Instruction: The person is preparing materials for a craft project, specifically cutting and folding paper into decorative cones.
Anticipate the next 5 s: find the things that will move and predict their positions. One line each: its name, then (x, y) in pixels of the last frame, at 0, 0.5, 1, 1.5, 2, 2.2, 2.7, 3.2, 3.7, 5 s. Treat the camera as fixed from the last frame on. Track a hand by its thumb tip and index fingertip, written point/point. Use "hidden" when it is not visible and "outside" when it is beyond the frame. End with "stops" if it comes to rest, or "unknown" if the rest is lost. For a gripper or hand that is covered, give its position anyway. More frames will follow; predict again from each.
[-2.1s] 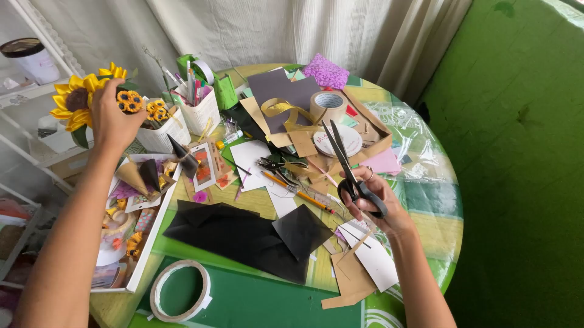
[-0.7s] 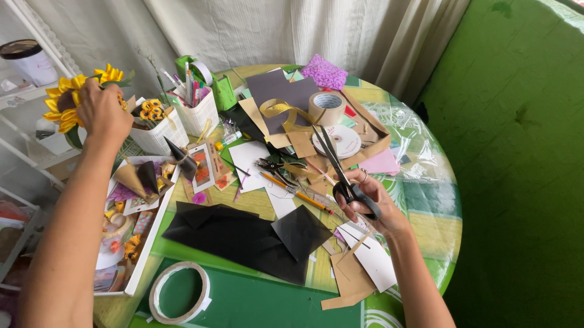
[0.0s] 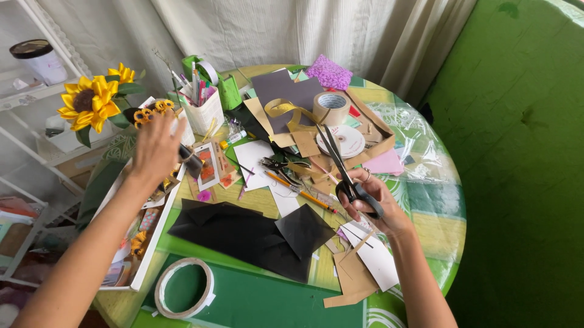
black-handled scissors: (346, 179) (348, 178) (345, 179) (349, 173) (350, 172) (343, 171) (306, 206) (298, 207) stops
mini sunflower bouquet in black cone with twine and tag: (191, 160) (197, 166) (237, 137) (284, 163) (290, 169) (289, 169) (286, 165) (272, 163) (318, 148) (274, 146)
left hand: (169, 141)/(182, 122) (191, 161)/(198, 155) (233, 142)/(235, 128) (270, 150)/(302, 147) (298, 159)/(302, 162) (302, 173)/(297, 168) (299, 180)/(285, 156) (280, 162)/(271, 155) (310, 153)/(313, 140) (276, 154)/(277, 140)
right hand: (353, 206)/(342, 178) (354, 204)/(342, 176) (351, 205)/(340, 176) (354, 198)/(347, 170) (354, 197)/(345, 168) (343, 191)/(340, 168) (320, 221)/(315, 202) (298, 201)/(300, 188) (320, 176)/(316, 172) (299, 183)/(282, 158)

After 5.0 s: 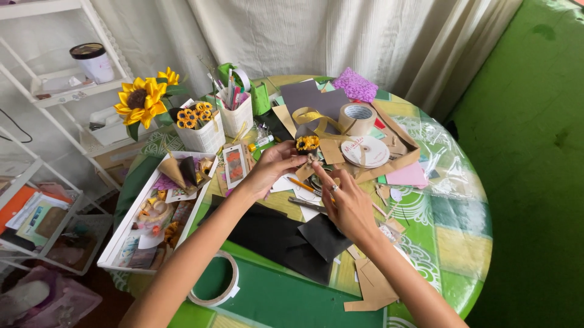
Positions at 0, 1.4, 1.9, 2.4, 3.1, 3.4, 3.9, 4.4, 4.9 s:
black-handled scissors: (315, 207) (315, 207) (315, 207) (315, 207) (337, 209) (364, 185) (394, 213) (396, 207) (396, 207)
mini sunflower bouquet in black cone with twine and tag: (307, 150) (194, 78) (201, 86) (207, 92) stops
small black paper square: (324, 237) (324, 237) (324, 237) (324, 237) (324, 237) (336, 229) (345, 218) (330, 190) (324, 192)
left hand: (308, 158)/(309, 145) (194, 85)/(195, 62) (200, 96)/(202, 78) (197, 82)/(199, 62) (325, 227)/(305, 219) (326, 235)/(316, 220) (338, 214)/(334, 212) (305, 200)/(323, 198) (323, 222)/(330, 210)
right hand: (328, 187)/(315, 162) (333, 182)/(342, 196) (332, 185)/(340, 198) (333, 185)/(341, 198) (347, 220)/(347, 209) (371, 200)/(369, 191) (384, 211)/(378, 208) (338, 190)/(342, 196) (335, 198)/(339, 202)

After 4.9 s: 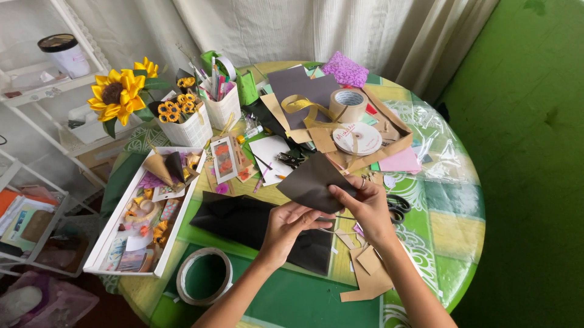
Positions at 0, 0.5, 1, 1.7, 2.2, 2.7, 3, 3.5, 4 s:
small black paper square: (316, 184) (328, 188) (318, 183) (321, 174) (314, 182) (319, 174) (321, 177) (317, 182) (315, 182)
left hand: (316, 213)/(323, 201) (308, 202)/(315, 208) (317, 207)/(318, 209) (293, 203)/(307, 186) (305, 204)/(313, 171) (305, 202)/(303, 180) (315, 206)/(312, 188) (318, 206)/(315, 198) (304, 196)/(301, 190)
right hand: (327, 189)/(332, 193) (343, 185)/(340, 178) (300, 218)/(312, 198) (305, 208)/(312, 190) (322, 198)/(321, 198) (317, 198)/(315, 198) (314, 197)/(316, 196) (317, 192)/(315, 191) (331, 198)/(333, 156)

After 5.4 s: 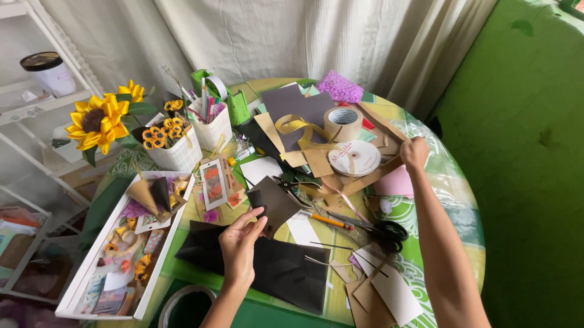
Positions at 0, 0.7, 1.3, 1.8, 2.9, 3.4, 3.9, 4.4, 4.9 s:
small black paper square: (274, 204) (247, 198) (247, 198) (237, 194) (259, 203) (257, 200) (284, 212) (312, 221) (319, 244)
long black paper sheet: (261, 264) (261, 264) (261, 264) (261, 264) (261, 264) (274, 305) (275, 316) stops
brown cardboard tray of craft supplies: (339, 144) (399, 169) (413, 185) stops
shiny green plastic cone: hidden (328, 210) (328, 210) (333, 196) (391, 178) stops
white paper strip: (391, 288) (391, 288) (391, 288) (391, 288) (391, 288) (391, 288) (349, 276) (351, 307) (351, 307)
brown kraft paper scrap: (368, 305) (368, 305) (368, 305) (368, 305) (368, 305) (368, 305) (345, 327) (340, 313) (340, 313)
left hand: (265, 219)/(262, 209) (244, 214)/(239, 204) (244, 215)/(236, 205) (234, 213)/(227, 204) (254, 220)/(249, 210) (251, 219)/(246, 208) (276, 228)/(272, 217) (304, 250)/(286, 215) (304, 248)/(300, 230)
right hand: (412, 147)/(407, 150) (487, 202)/(486, 177) (390, 202)/(392, 187) (332, 190)/(337, 186) (328, 195)/(329, 195) (294, 321)/(303, 293) outside/(350, 290) (349, 234)/(352, 200) (309, 251)/(294, 217)

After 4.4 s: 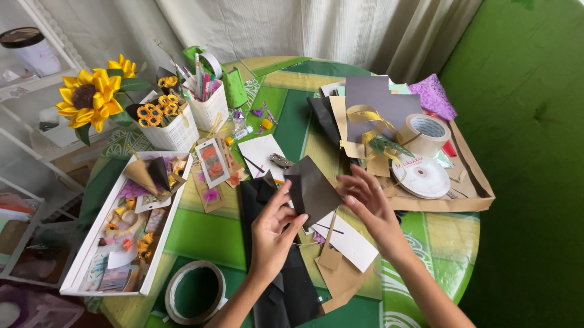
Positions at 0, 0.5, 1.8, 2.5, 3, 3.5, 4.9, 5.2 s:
small black paper square: (312, 190) (319, 210) (273, 185) (270, 185) (273, 184) (272, 183) (259, 191) (262, 191)
left hand: (305, 217)/(286, 184) (305, 215)/(301, 199) (277, 197)/(277, 197) (272, 196)/(275, 205) (285, 201)/(282, 202) (276, 198)/(275, 197) (261, 192)/(255, 184) (264, 193)/(259, 185)
right hand: (349, 200)/(351, 168) (310, 215)/(294, 185) (292, 217)/(294, 213) (291, 213)/(290, 215) (297, 206)/(289, 216) (292, 219)/(292, 218) (302, 212)/(294, 205) (302, 212)/(293, 205)

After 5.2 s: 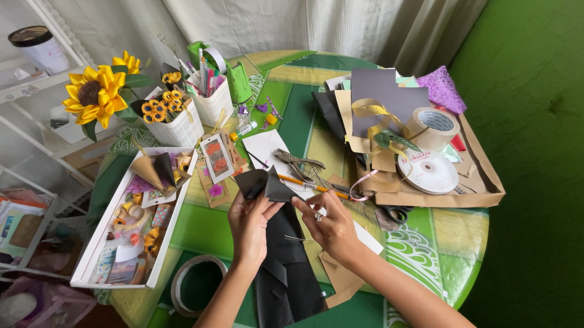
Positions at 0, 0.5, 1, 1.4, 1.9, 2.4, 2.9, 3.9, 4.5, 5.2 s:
small black paper square: (266, 186) (274, 176) (266, 180) (264, 180) (270, 180) (273, 184) (270, 183) (271, 184) (264, 188) (267, 180)
left hand: (268, 189)/(263, 181) (304, 213)/(288, 191) (288, 197)/(280, 186) (283, 195)/(276, 189) (283, 197)/(278, 193) (284, 195)/(281, 199) (273, 191)/(272, 194) (273, 193)/(271, 193) (272, 196)/(271, 195) (286, 198)/(281, 187)
right hand: (306, 208)/(296, 201) (301, 209)/(302, 201) (302, 205)/(303, 187) (296, 210)/(296, 195) (299, 205)/(297, 204) (294, 209)/(297, 208) (300, 205)/(302, 194) (300, 204)/(299, 203) (302, 208)/(296, 197) (299, 204)/(295, 200)

